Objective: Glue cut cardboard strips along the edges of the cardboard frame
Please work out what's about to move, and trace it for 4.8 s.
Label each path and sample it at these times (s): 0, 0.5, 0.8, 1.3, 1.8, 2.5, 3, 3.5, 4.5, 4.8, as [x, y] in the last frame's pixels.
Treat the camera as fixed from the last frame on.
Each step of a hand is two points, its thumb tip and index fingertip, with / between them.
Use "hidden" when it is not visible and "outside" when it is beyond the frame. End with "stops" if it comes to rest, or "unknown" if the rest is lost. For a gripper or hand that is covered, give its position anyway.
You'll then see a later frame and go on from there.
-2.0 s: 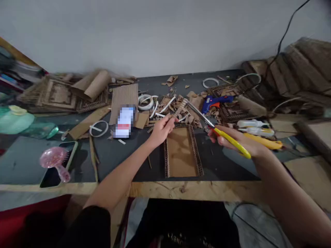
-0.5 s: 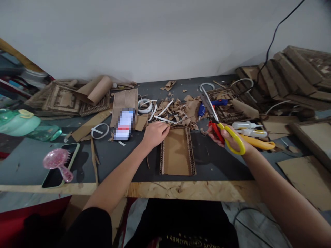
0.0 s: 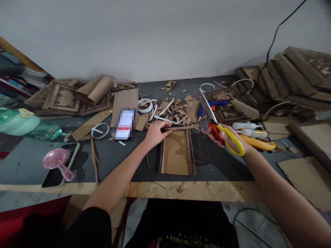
scissors with yellow and red handles: [217, 125] [213, 125] [219, 122] [219, 120] [217, 127] [215, 132] [211, 135] [210, 135] [252, 123] [255, 124]
narrow corrugated cardboard strip: [181, 128] [178, 128] [180, 126] [184, 128] [180, 112] [178, 111] [184, 116] [185, 117] [172, 127] [167, 130]
left hand: [171, 131]/[172, 125] [169, 130]/[171, 127] [176, 129]/[176, 123] [185, 128]/[185, 128] [177, 114]/[177, 119] [178, 113]/[176, 118] [184, 119]/[183, 121] [185, 120]/[183, 121] [170, 131]/[166, 126] [168, 133]/[167, 127]
right hand: [219, 133]/[209, 133] [218, 134]/[208, 134] [220, 132]/[209, 133] [221, 130]/[209, 132] [216, 140]/[209, 139] [213, 142]/[212, 144] [208, 145]/[211, 145] [205, 144]/[210, 144] [246, 126]/[258, 133] [251, 119]/[264, 122]

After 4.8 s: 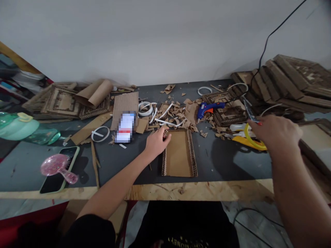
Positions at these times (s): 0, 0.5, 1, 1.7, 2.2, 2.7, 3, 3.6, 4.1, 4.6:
blue hot glue gun: [208, 107] [209, 103] [208, 106] [227, 107] [224, 109] [226, 109] [226, 109] [224, 110] [222, 109] [208, 116]
rectangular cardboard frame with raised edges: [179, 153] [182, 154] [187, 149] [192, 136] [191, 156] stops
flat square cardboard piece: [191, 112] [191, 112] [191, 112] [191, 112] [191, 112] [193, 108] [192, 107] [190, 108] [177, 100] [177, 102]
left hand: [169, 135]/[168, 129] [173, 149]/[174, 142] [179, 142]/[176, 141] [182, 134]/[180, 132] [179, 125]/[182, 121] [183, 123]/[182, 113] [182, 125]/[182, 112] [186, 119]/[173, 104] [171, 106]/[165, 107] [182, 149]/[180, 142]
right hand: [246, 120]/[258, 123] [214, 108]/[216, 102] [207, 113]/[212, 106] [220, 114]/[227, 109] [217, 116]/[225, 111] [218, 116]/[225, 111] [217, 116]/[225, 110] [217, 117]/[224, 111] [216, 117]/[222, 111] [206, 122]/[211, 113]

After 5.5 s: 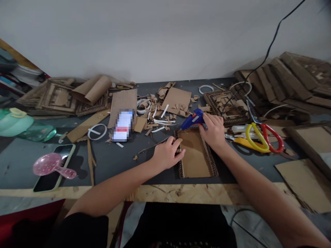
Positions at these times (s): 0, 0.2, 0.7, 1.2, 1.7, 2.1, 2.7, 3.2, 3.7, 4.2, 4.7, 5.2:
blue hot glue gun: [194, 119] [193, 119] [197, 120] [200, 119] [203, 119] [207, 117] [201, 119] [203, 118] [207, 117] [208, 116] stops
right hand: [199, 123]/[199, 114] [199, 123]/[198, 114] [203, 123]/[201, 114] [208, 122]/[204, 114] [213, 121]/[207, 115] [214, 120]/[211, 112] [208, 123]/[206, 114] [212, 122]/[207, 114] [217, 120]/[210, 113] [216, 120]/[212, 112] [215, 120]/[211, 112] [219, 119]/[213, 112]

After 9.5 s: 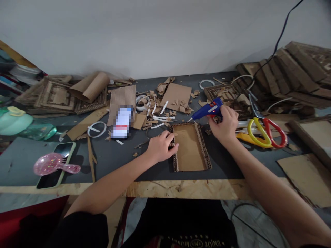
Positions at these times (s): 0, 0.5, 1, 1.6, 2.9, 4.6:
rectangular cardboard frame with raised edges: [190, 147] [191, 151] [190, 154] [189, 157] [189, 157] [190, 153]
left hand: [176, 144]/[176, 135] [178, 146]/[178, 138] [177, 151]/[176, 143] [184, 130]/[189, 118] [175, 129]/[175, 129] [183, 129]/[184, 127]
right hand: [208, 116]/[213, 108] [204, 118]/[210, 107] [207, 115]/[216, 103] [188, 130]/[186, 130] [196, 129]/[193, 128] [197, 127]/[193, 127]

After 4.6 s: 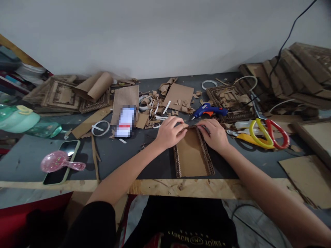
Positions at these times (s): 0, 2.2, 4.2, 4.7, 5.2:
scissors with yellow and red handles: [262, 123] [204, 133] [256, 129] stops
narrow corrugated cardboard strip: [191, 126] [174, 112] hidden hidden hidden
left hand: [186, 128]/[187, 126] [176, 114]/[177, 115] [159, 117]/[161, 118] [159, 117]/[160, 117] [161, 119]/[163, 119]
right hand: [199, 127]/[196, 127] [203, 143]/[205, 146] unknown

